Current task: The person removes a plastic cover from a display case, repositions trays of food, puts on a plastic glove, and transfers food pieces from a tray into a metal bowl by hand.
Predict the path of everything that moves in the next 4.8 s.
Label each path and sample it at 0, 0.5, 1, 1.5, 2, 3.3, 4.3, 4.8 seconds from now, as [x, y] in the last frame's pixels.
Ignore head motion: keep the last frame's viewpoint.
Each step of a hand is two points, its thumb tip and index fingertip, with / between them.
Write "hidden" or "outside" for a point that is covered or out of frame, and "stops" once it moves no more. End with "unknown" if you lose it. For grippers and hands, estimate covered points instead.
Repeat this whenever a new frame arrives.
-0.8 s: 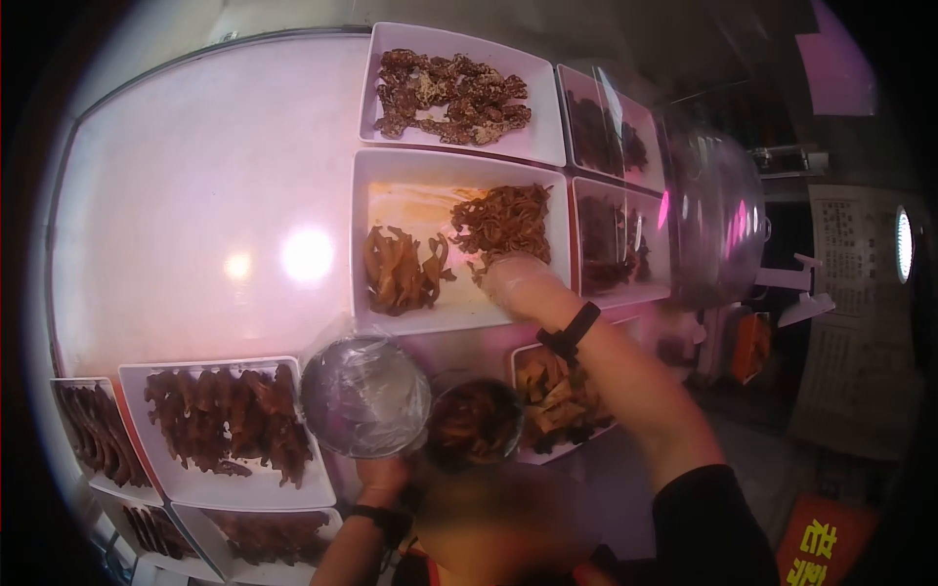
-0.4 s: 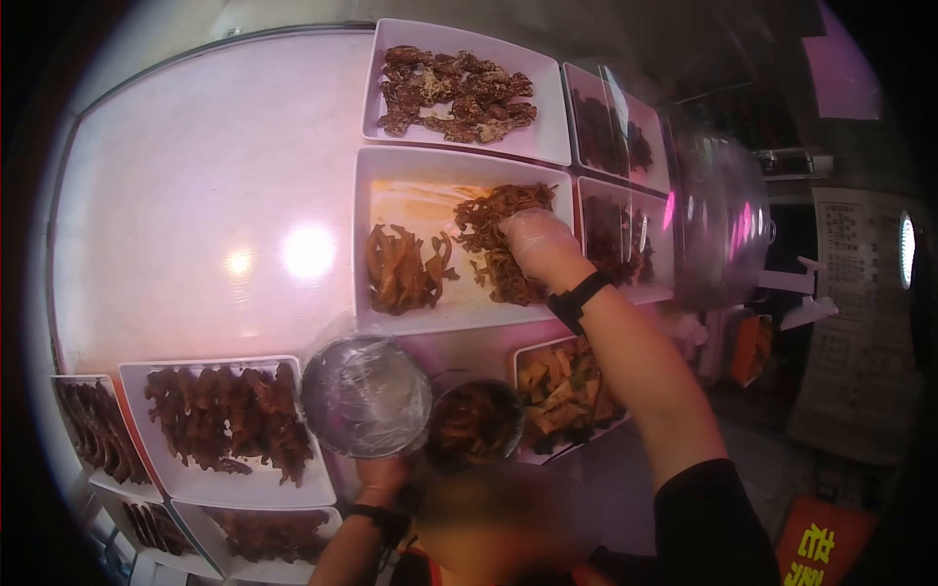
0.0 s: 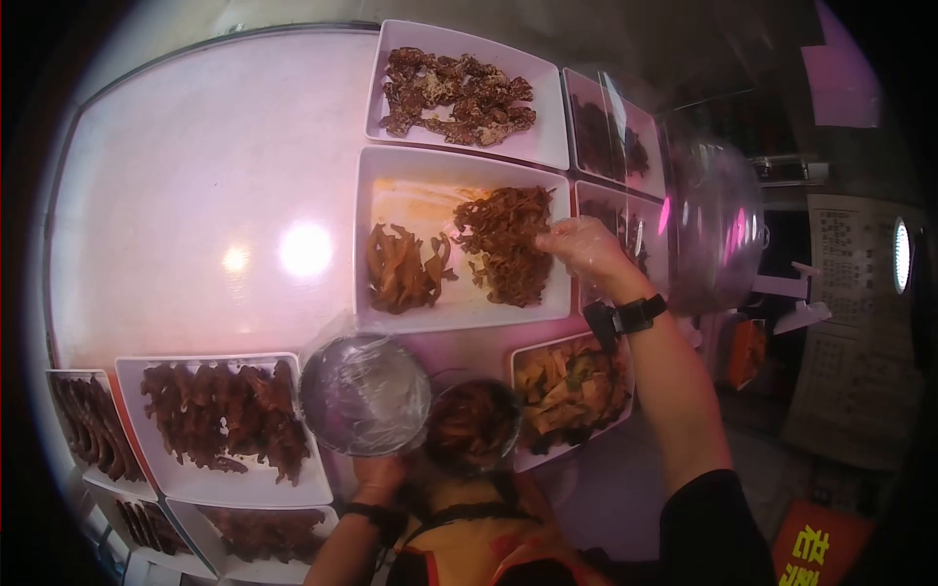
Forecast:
light brown braised food strip: hidden [541, 255] [549, 263] [422, 264] [443, 261] stops
light brown braised food strip: hidden hidden hidden hidden hidden hidden [539, 225] [516, 257]
right hand: [541, 239]/[548, 254] [545, 251]/[552, 251] [555, 270]/[558, 269] [445, 287]/[439, 284] [460, 291]/[452, 286] [441, 274]/[451, 278] [543, 230]/[539, 225] [525, 236]/[518, 246]

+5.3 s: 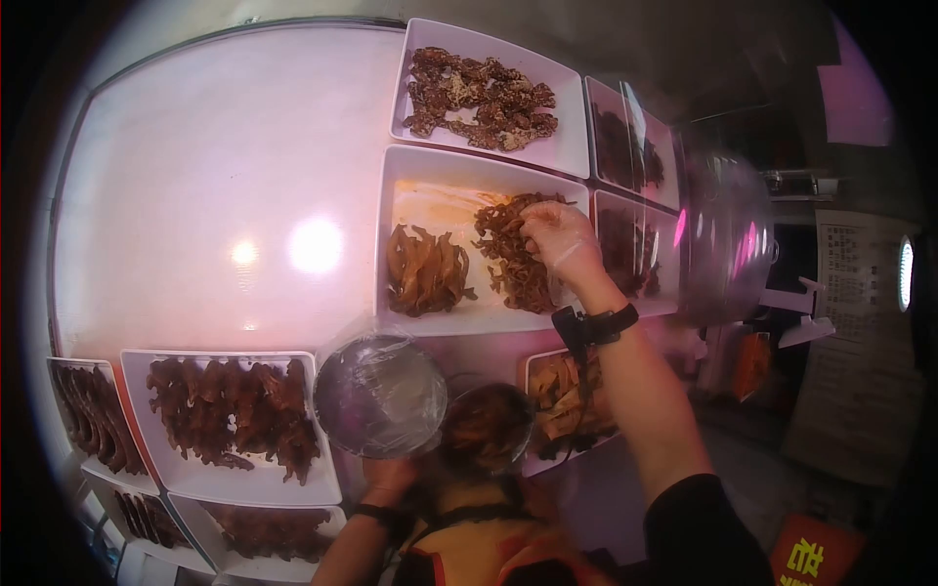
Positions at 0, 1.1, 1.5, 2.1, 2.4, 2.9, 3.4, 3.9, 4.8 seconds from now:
light brown braised food strip: [528, 234] [553, 225] [462, 282] stops
right hand: [528, 222]/[524, 221] [558, 220]/[549, 214] [461, 272]/[476, 278] [480, 280]/[473, 272] [486, 270]/[483, 265] [531, 246]/[534, 222] [532, 266]/[532, 229] [517, 279]/[539, 220] [537, 275]/[548, 276]

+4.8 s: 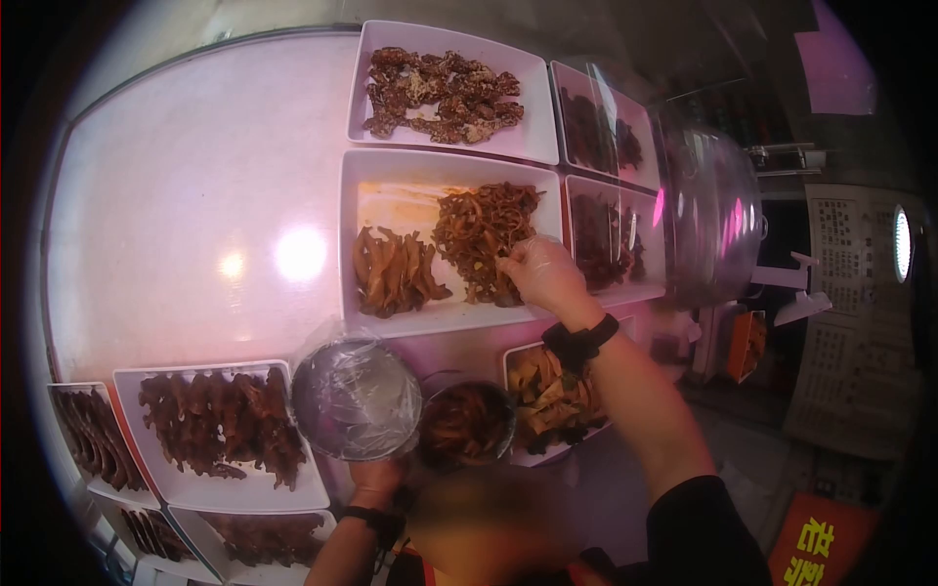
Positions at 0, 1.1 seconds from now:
pile of dark brown shredded food: [485, 237] [465, 239]
right hand: [506, 267]/[518, 267] [484, 259]/[486, 263]

